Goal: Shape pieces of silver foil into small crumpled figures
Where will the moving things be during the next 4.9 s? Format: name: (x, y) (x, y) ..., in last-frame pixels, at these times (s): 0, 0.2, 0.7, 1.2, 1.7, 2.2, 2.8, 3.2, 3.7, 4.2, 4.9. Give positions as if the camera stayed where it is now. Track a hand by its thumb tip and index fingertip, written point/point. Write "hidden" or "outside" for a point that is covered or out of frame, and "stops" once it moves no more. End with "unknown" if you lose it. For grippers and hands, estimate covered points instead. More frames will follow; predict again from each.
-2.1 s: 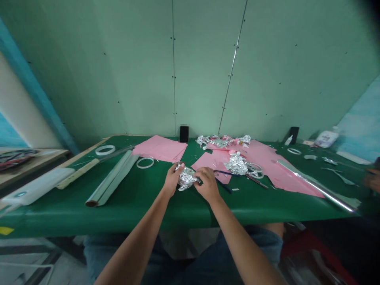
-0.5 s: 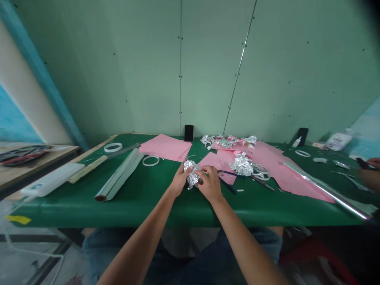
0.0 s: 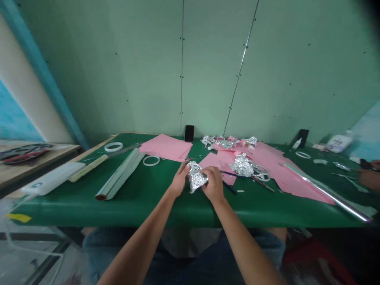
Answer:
crumpled foil figure with wire loop: (196, 177) (196, 180) (198, 178) (197, 175) (192, 176) (191, 179) (190, 172) (191, 170) (199, 164) (213, 199) (190, 201)
left hand: (189, 165)/(192, 159) (191, 165)/(195, 161) (189, 163)/(193, 160) (194, 169)/(193, 167) (190, 166)/(188, 164) (190, 168)/(189, 165) (180, 165)/(180, 165) (190, 172)/(182, 164) (193, 173)/(188, 163) (187, 181)/(192, 166) (203, 184)/(201, 176)
right hand: (202, 177)/(199, 172) (202, 175)/(199, 173) (206, 174)/(204, 171) (207, 177)/(200, 168) (200, 176)/(197, 170) (199, 177)/(196, 174) (204, 175)/(202, 173) (200, 173)/(200, 158) (208, 167)/(205, 162) (222, 192)/(219, 190) (223, 183)/(218, 175)

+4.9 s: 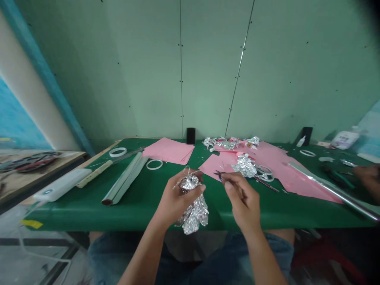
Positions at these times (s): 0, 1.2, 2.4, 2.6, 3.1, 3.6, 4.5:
crumpled foil figure with wire loop: (193, 205) (192, 149) (190, 153) (194, 157) stops
crinkled foil sheet: (245, 166) (245, 166) (245, 166) (245, 166) (240, 167) (214, 153) (209, 169)
left hand: (205, 187)/(203, 179) (191, 140)/(193, 143) (193, 150)/(191, 143) (198, 154)/(197, 146) (192, 142)/(187, 133) (211, 152)/(209, 151) (209, 156)/(209, 161)
right hand: (225, 186)/(219, 178) (198, 148)/(196, 144) (215, 150)/(205, 143) (229, 145)/(224, 142) (233, 161)/(236, 161) (219, 142)/(221, 145) (210, 155)/(209, 156)

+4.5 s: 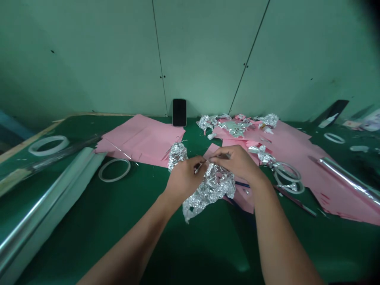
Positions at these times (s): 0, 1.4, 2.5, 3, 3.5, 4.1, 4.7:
crinkled foil sheet: (209, 188) (218, 182) (209, 184) stops
narrow foil strip: hidden (227, 149) (177, 133) (180, 141) (177, 133) (175, 135) (172, 141)
left hand: (209, 164)/(209, 171) (217, 157)/(212, 145) (162, 138)/(159, 143) (167, 145)/(165, 141) (164, 134)/(166, 133) (165, 136)/(163, 129) (164, 141)/(168, 137)
right hand: (211, 160)/(209, 159) (233, 132)/(233, 136) (187, 129)/(189, 131) (187, 141)/(194, 134) (188, 129)/(190, 126) (182, 134)/(182, 130) (184, 138)/(179, 137)

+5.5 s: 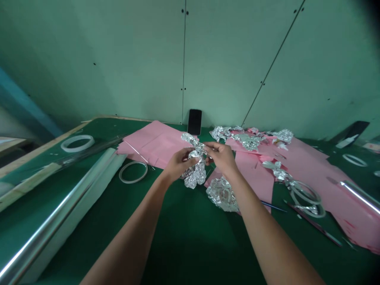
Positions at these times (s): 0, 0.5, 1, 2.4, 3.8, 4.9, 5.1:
crumpled foil figure with wire loop: (195, 172) (198, 172) (202, 171) (199, 173) (201, 169) (197, 164) (200, 165)
narrow foil strip: (195, 145) (199, 147) (200, 148) (200, 152) (204, 152) hidden hidden
right hand: (203, 147)/(201, 144) (209, 152)/(204, 147) (209, 151)/(206, 145) (202, 152)/(202, 154) stops

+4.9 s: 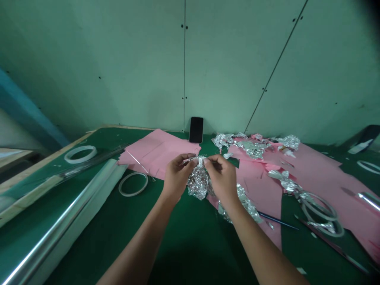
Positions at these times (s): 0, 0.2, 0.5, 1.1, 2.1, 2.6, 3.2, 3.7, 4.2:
crumpled foil figure with wire loop: (199, 179) (201, 180) (205, 183) (198, 182) (202, 193) (196, 184) (194, 187) (198, 185) (199, 180)
left hand: (198, 159)/(196, 157) (200, 161)/(198, 158) (205, 164)/(203, 161) (198, 160)/(197, 157) (208, 178)/(200, 154) (209, 176)/(206, 164) (209, 176)/(208, 164) (200, 162)/(204, 158) (198, 160)/(200, 156)
right hand: (205, 159)/(204, 164) (206, 159)/(207, 165) (208, 159)/(210, 161) (204, 161)/(202, 161) (201, 170)/(198, 163) (202, 173)/(198, 162) (203, 166)/(199, 166) (206, 160)/(207, 161) (203, 160)/(201, 159)

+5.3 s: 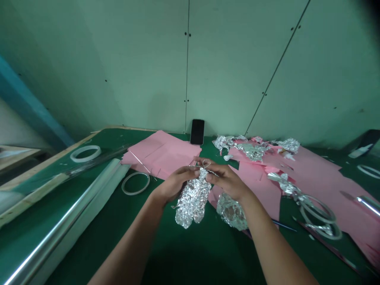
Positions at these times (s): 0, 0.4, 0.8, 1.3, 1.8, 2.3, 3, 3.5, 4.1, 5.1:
crumpled foil figure with wire loop: (193, 199) (196, 200) (195, 198) (199, 189) (201, 188) (206, 187) (197, 179) (199, 189) (201, 188) (198, 177)
left hand: (202, 171)/(209, 173) (205, 177)/(213, 175) (205, 173)/(211, 172) (204, 167)/(207, 162) (206, 169)/(206, 169) (208, 171)/(207, 163) (197, 161)/(197, 155) (206, 178)/(211, 166) (211, 175)/(208, 166) (189, 156)/(195, 162)
right hand: (204, 177)/(194, 170) (203, 181)/(199, 176) (202, 176)/(197, 171) (206, 162)/(204, 163) (206, 167)/(202, 166) (206, 164)/(203, 163) (202, 168)/(202, 166) (203, 166)/(201, 167) (206, 164)/(204, 165) (206, 173)/(200, 168)

